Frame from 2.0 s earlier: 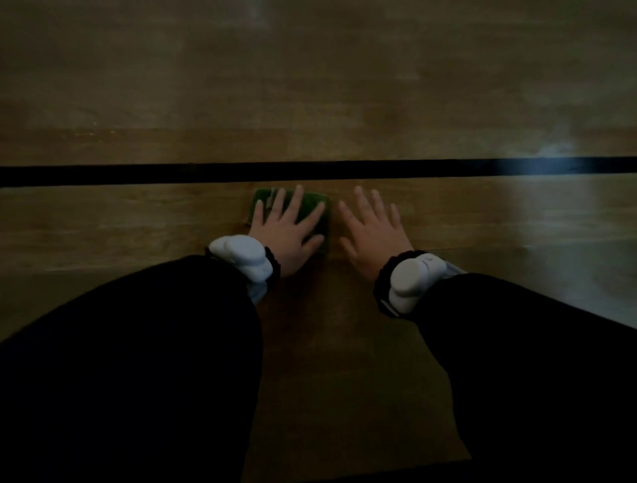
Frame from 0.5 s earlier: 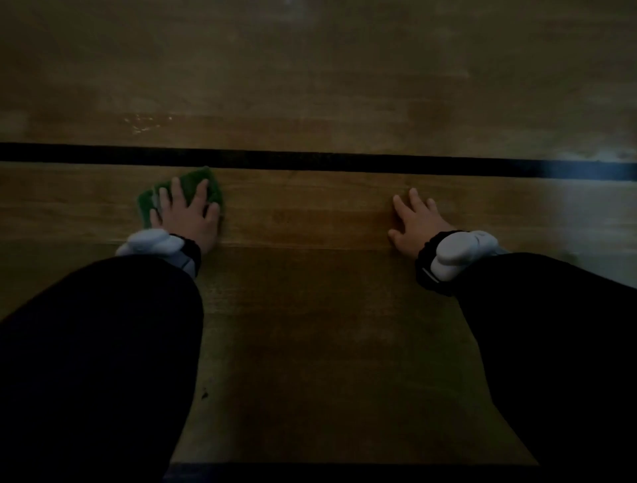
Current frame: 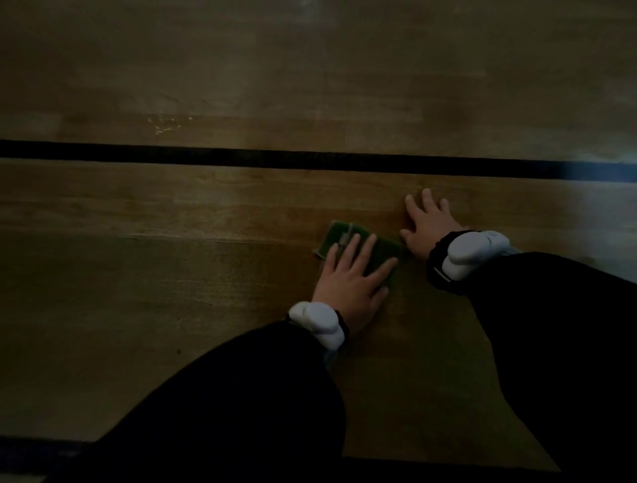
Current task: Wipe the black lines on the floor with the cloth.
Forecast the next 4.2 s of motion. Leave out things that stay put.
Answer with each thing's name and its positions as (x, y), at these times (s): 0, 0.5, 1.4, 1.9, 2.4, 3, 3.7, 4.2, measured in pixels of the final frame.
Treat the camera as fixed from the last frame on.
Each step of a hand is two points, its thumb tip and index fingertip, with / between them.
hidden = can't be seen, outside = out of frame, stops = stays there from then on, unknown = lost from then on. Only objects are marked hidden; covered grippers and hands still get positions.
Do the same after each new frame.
folded green cloth: (358, 255) (247, 221) (351, 297) (381, 254) (364, 251) (315, 289) (335, 259) (297, 297)
left hand: (387, 285)/(397, 252) (276, 234)/(269, 206) (273, 287)/(248, 230) (269, 296)/(252, 234) (267, 295)/(249, 234) (266, 294)/(248, 235) (268, 295)/(250, 234) (241, 324)/(234, 248)
right hand: (403, 231)/(407, 195) (402, 231)/(408, 195) (308, 311)/(302, 268) (346, 268)/(354, 227) (326, 273)/(329, 236) (301, 316)/(278, 291) (311, 288)/(303, 253) (285, 330)/(264, 302)

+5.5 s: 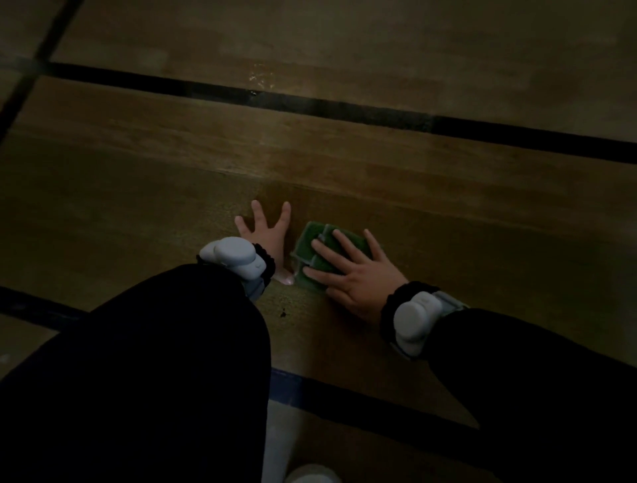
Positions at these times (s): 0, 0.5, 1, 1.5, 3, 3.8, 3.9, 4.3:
folded green cloth: (330, 258) (417, 185) (327, 286) (324, 287) (301, 272) (290, 254) (282, 272) (307, 223)
left hand: (292, 278)/(287, 203) (291, 280)/(286, 201) (291, 278)/(287, 202) (284, 284)/(271, 216) (252, 304)/(234, 232) stops
right hand: (324, 286)/(302, 263) (394, 208)/(390, 178) (315, 327)/(292, 296) (316, 317)/(292, 294) (302, 300)/(273, 278) (280, 290)/(257, 263) (272, 307)/(247, 283) (300, 250)/(279, 227)

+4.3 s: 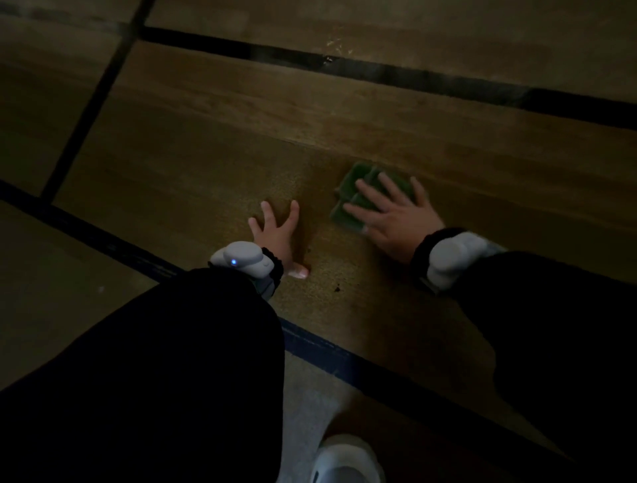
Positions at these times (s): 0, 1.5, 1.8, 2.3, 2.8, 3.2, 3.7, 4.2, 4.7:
folded green cloth: (373, 199) (447, 149) (467, 143) (365, 193) (315, 232) (289, 191) (263, 94) (350, 91) (299, 46)
left hand: (304, 274)/(295, 200) (305, 274)/(294, 201) (305, 274)/(295, 201) (306, 274)/(287, 197) (333, 257)/(313, 199) (315, 195)/(307, 159) (289, 87)/(272, 67) (371, 103)/(372, 76) (325, 34)/(308, 19)
right hand: (362, 226)/(343, 200) (427, 170)/(420, 143) (435, 168)/(438, 137) (342, 222)/(333, 192) (371, 168)/(372, 134) (369, 121)/(390, 89) (371, 122)/(392, 87) (379, 115)/(398, 83) (376, 118)/(394, 81)

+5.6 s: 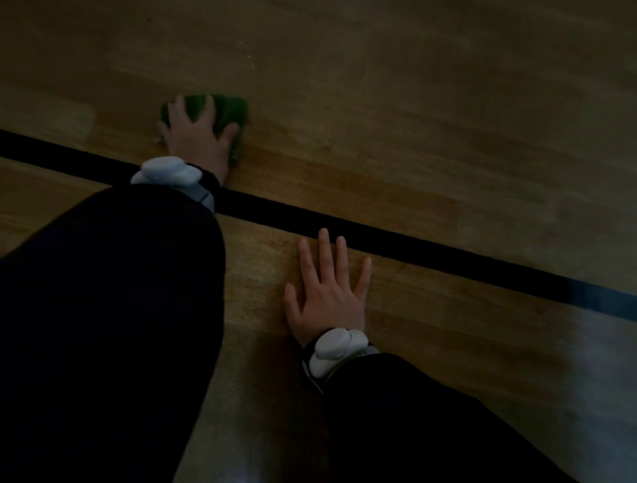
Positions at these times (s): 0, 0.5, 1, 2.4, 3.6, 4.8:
folded green cloth: (204, 126) (422, 195) (363, 164) (184, 295) outside outside
left hand: (234, 127)/(210, 102) (435, 224)/(449, 193) (376, 179)/(389, 149) (210, 304)/(193, 264) outside outside

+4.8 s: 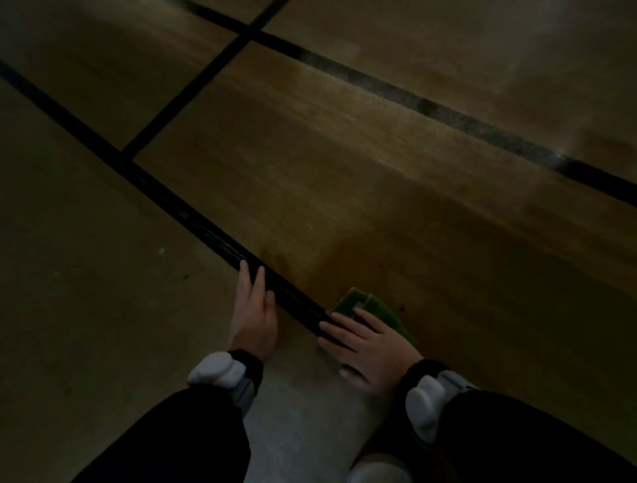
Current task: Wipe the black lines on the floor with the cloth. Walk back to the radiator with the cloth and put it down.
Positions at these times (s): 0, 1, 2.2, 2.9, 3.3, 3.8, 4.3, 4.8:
folded green cloth: (368, 327) (346, 353) outside hidden hidden hidden hidden hidden
left hand: (269, 290)/(260, 265) (316, 271)/(308, 245) outside unknown
right hand: (346, 371)/(332, 344) (351, 378)/(339, 348) outside unknown

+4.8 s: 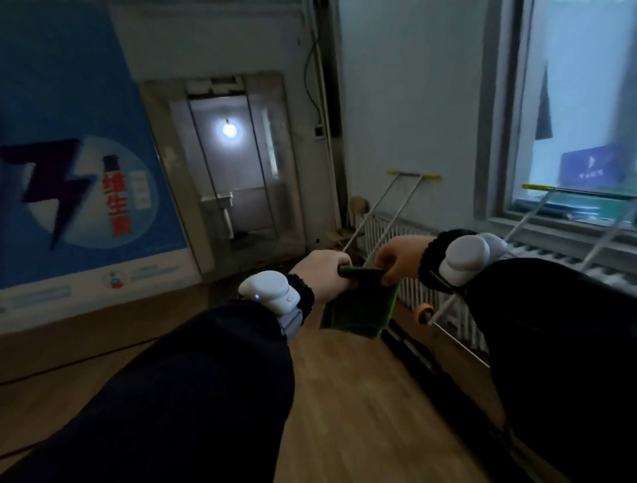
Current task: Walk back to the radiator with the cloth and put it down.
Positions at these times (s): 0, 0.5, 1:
folded green cloth: (360, 302) (307, 234) (392, 219)
left hand: (357, 280)/(351, 280) (304, 224)/(300, 223) (391, 212)/(386, 210)
right hand: (379, 279)/(378, 275) (319, 223)/(315, 222) (402, 213)/(402, 213)

